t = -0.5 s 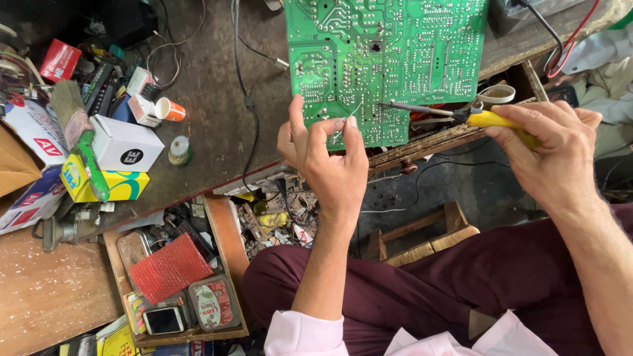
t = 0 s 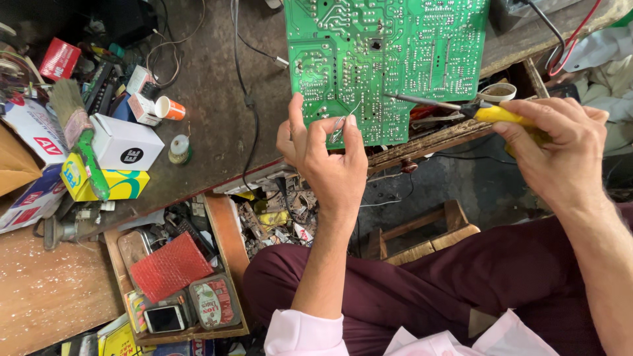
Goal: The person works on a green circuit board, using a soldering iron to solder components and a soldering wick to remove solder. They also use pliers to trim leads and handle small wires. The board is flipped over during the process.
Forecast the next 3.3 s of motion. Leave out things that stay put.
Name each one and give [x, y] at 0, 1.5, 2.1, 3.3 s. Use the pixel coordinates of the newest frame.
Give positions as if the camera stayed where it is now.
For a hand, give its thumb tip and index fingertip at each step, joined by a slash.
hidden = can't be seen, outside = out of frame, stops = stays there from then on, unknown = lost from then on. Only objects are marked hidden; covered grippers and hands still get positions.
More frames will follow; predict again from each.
yellow-handled soldering iron: [481, 113] [477, 116] [614, 155] hidden
thin solder wire: [343, 124] [342, 126] [331, 115] hidden
left hand: [351, 123]/[340, 126] [349, 125]/[338, 129] [332, 121]/[324, 124] [276, 260]/[283, 234]
right hand: [495, 127]/[506, 111] [491, 130]/[507, 114] [551, 176]/[570, 166] [433, 145]/[439, 133]

